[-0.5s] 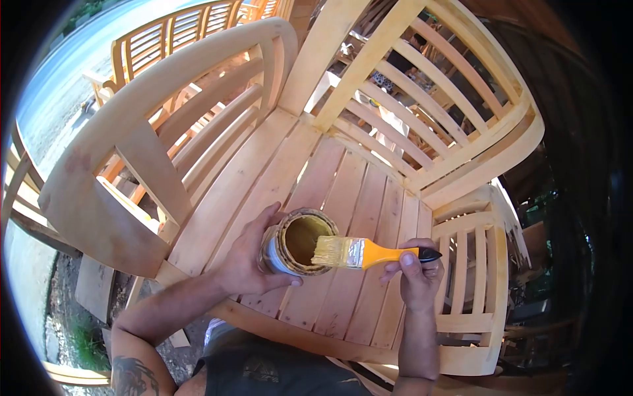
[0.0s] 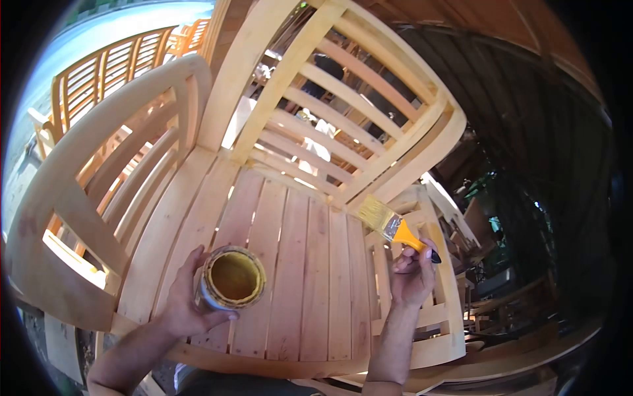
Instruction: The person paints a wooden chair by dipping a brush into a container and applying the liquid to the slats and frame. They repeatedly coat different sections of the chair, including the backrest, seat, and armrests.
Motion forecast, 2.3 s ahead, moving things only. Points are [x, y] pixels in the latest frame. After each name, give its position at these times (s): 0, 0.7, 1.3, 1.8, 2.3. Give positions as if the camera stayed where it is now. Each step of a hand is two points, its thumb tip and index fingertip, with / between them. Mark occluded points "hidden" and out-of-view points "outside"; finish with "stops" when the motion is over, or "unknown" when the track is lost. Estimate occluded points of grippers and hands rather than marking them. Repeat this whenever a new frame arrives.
paintbrush with yellow and black handle: [401, 231] [373, 215] [352, 206] [345, 212] [348, 212]
right hand: [431, 249]/[425, 236] [378, 213]/[380, 208] [355, 207]/[357, 200] [347, 214]/[350, 205] [347, 218]/[352, 208]

